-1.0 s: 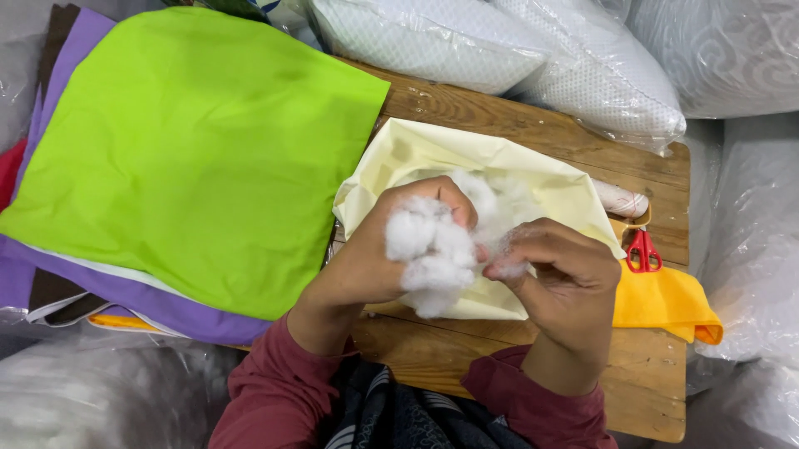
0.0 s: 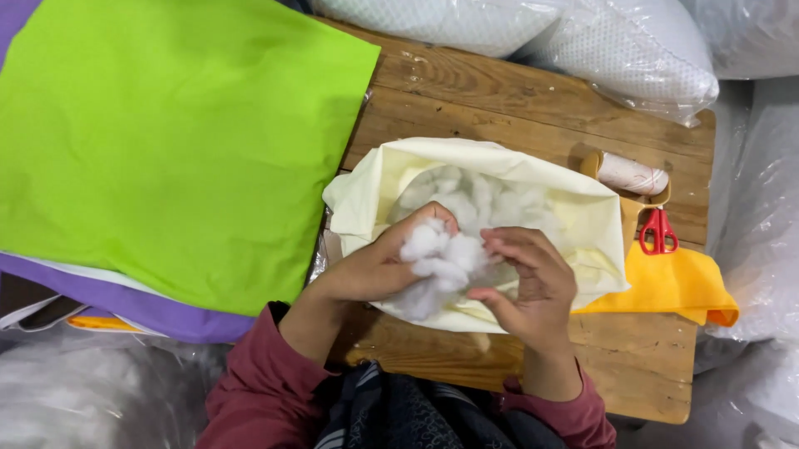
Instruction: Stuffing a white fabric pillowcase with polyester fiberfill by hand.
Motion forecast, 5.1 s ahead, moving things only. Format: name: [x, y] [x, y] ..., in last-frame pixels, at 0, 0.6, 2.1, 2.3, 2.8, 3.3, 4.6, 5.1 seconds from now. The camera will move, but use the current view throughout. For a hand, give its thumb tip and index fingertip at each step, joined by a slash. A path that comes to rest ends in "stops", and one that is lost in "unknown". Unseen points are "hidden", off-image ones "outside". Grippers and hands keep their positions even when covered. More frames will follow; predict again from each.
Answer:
clump of white fiberfill: [439, 262] [412, 277] [393, 245] [416, 234] [450, 252] [435, 231] [449, 229] [408, 213]
left hand: [446, 264]/[456, 235] [429, 271]/[425, 257] [414, 226]/[419, 211] [416, 213]/[443, 189] [462, 234]/[485, 202] [434, 215]/[444, 181] [483, 248]/[481, 206] [409, 200]/[421, 191]
right hand: [468, 289]/[496, 244] [513, 267]/[512, 277] [580, 243]/[581, 247] [505, 230]/[492, 234] [488, 262]/[512, 236] [462, 283]/[494, 257] [466, 261]/[485, 241] [565, 227]/[555, 231]

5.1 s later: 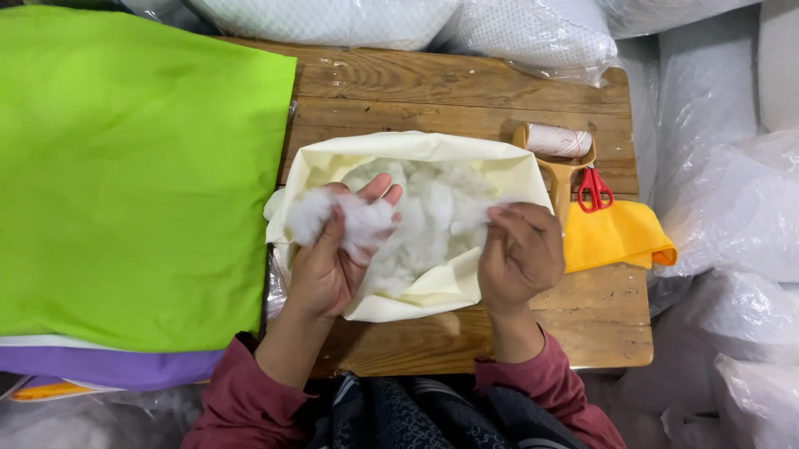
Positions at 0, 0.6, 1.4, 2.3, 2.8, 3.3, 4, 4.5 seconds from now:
clump of white fiberfill: [343, 221] [389, 237] [392, 247] [384, 242] [395, 229] [347, 229] [376, 219] [355, 219]
left hand: [341, 208]/[353, 197] [392, 234]/[419, 188] [417, 255]/[420, 231] [392, 252]/[403, 189] [388, 231]/[414, 207] [335, 207]/[374, 193] [360, 210]/[380, 164] [350, 220]/[368, 177]
right hand: [493, 207]/[485, 213] [425, 246]/[422, 241] [436, 239]/[444, 241] [407, 256]/[412, 230] [394, 247]/[409, 218] [490, 193]/[488, 193] [391, 259]/[402, 224] [469, 200]/[456, 209]

